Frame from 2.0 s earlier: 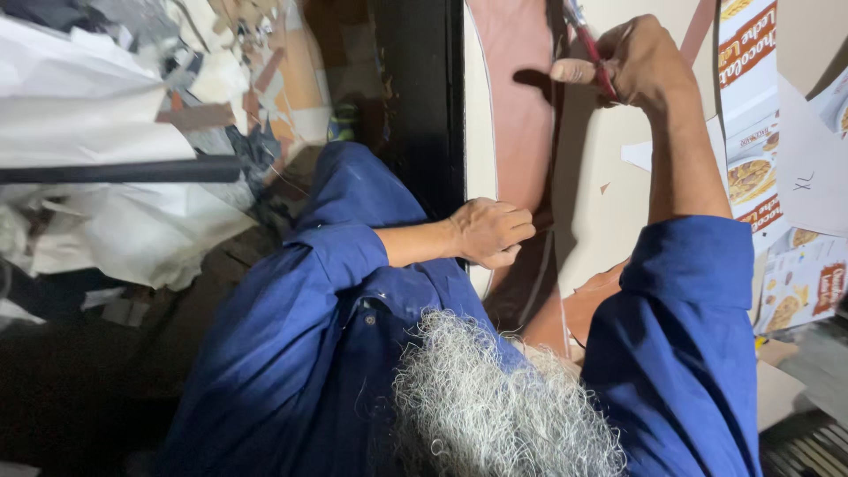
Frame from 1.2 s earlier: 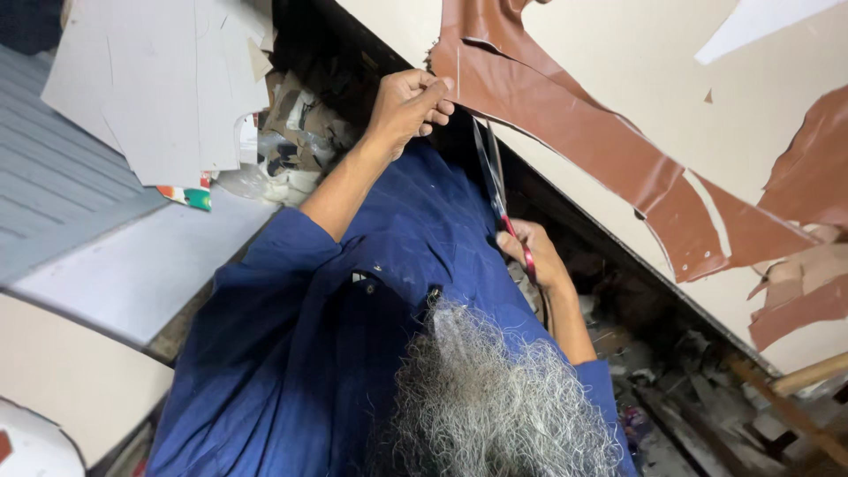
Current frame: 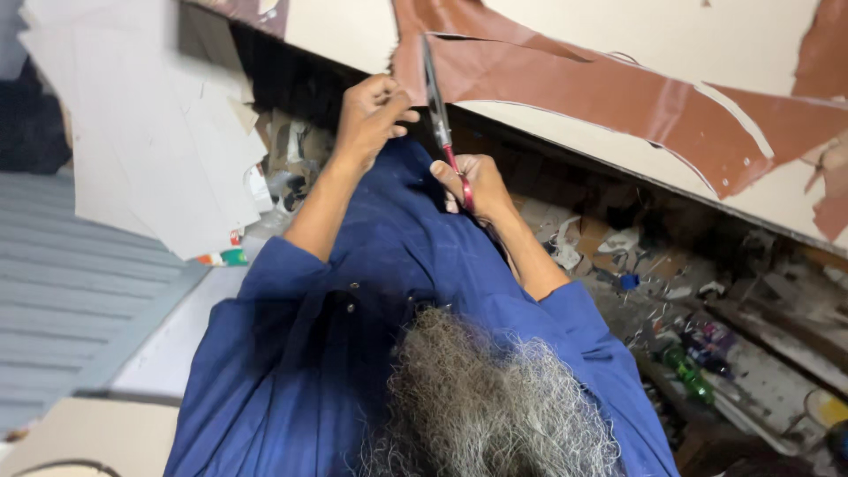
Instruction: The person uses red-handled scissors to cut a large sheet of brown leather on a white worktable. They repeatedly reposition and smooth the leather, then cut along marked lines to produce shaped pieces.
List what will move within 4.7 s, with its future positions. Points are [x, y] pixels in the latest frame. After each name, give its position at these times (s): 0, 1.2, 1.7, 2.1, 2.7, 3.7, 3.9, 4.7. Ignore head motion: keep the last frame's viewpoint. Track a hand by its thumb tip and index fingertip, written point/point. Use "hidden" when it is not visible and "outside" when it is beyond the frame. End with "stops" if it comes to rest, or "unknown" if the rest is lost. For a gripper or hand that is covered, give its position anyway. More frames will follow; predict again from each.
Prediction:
red-handled scissors: [444, 138] outside [662, 269] [673, 251] [692, 226] [691, 220] [715, 233] [675, 216]
long curved brown leather strip: [603, 93] [602, 112] [635, 111] [635, 111] [655, 136] [682, 150] stops
jagged brown leather offcut: [431, 19] outside [630, 46] [630, 46] hidden hidden hidden hidden
left hand: [408, 91]/[409, 96] [467, 77]/[469, 68] [609, 170]/[638, 140] [614, 177]/[651, 136] [646, 194]/[674, 170] [663, 189]/[662, 181] [662, 189]/[671, 177] [655, 196]/[652, 189]
right hand: [432, 167]/[446, 190] [806, 208]/[807, 222] [688, 293]/[673, 306] [702, 275]/[668, 279] [695, 256]/[720, 260] [713, 241]/[710, 253] [750, 244]/[732, 264] [691, 245]/[696, 252]

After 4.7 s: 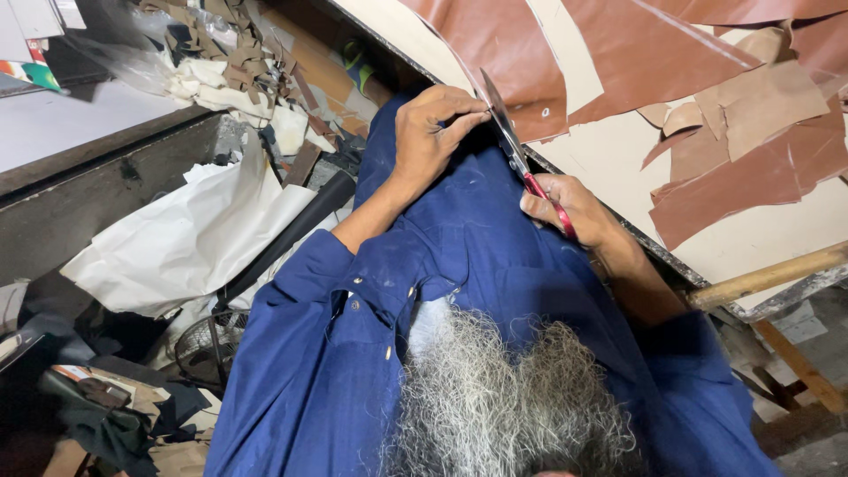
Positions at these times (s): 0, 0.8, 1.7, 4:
red-handled scissors: [521, 163] [515, 156] [521, 133] [770, 197]
long curved brown leather strip: [490, 37] [488, 43] [470, 4] hidden
left hand: [482, 115]/[480, 104] [483, 122]/[484, 115] [474, 140]/[466, 136] outside
right hand: [523, 202]/[534, 216] [509, 192]/[532, 209] [526, 178]/[561, 182] outside

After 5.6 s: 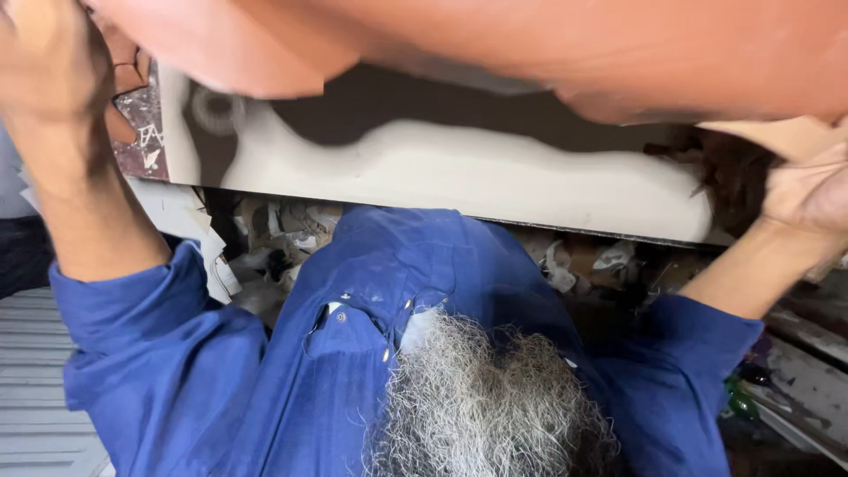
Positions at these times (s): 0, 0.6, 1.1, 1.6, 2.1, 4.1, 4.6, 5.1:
long curved brown leather strip: [846, 148] [846, 148] [846, 148] outside outside [492, 182] [482, 176] [498, 178]
large brown leather sheet: [464, 40] [465, 112] [463, 125] [446, 117] [513, 133] [516, 121] stops
left hand: [95, 15]/outside [275, 97]/[279, 83] [325, 117]/[305, 69] [609, 205]/[613, 141] [645, 204]/[652, 192] [304, 130]/[284, 107] [270, 106]/[253, 114] [283, 118]/[266, 107]
right hand: [800, 130]/[838, 81] [649, 194]/[650, 200] [653, 218]/[655, 210] [705, 222]/[721, 203] [747, 189]/[747, 183] [642, 184]/[641, 181] [612, 191]/[623, 198] [632, 189]/[636, 197]

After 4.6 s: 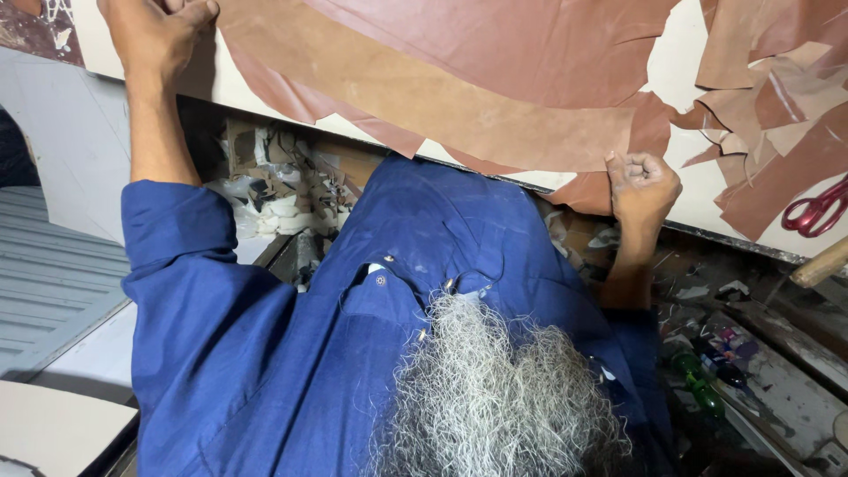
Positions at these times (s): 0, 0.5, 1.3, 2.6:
left hand: outside/[195, 4] [231, 13]/outside [213, 3]/outside [577, 144]/[609, 72]
right hand: [614, 156]/[625, 166] [637, 157]/[640, 166] [640, 144]/[650, 162] [647, 90]/[657, 101]

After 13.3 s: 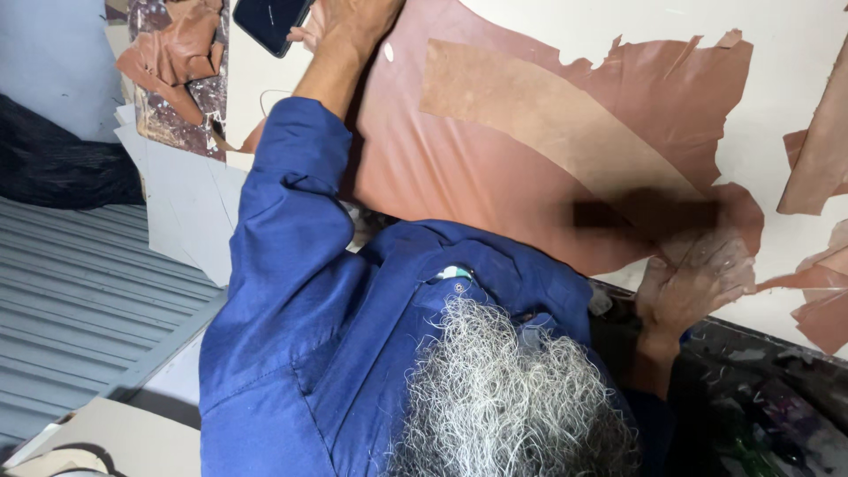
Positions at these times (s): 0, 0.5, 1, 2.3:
long curved brown leather strip: [576, 133] [598, 143] [591, 121] [581, 138]
right hand: [656, 254]/[714, 234] [657, 263]/[707, 241] [653, 257]/[715, 234] [721, 272]/[742, 270]

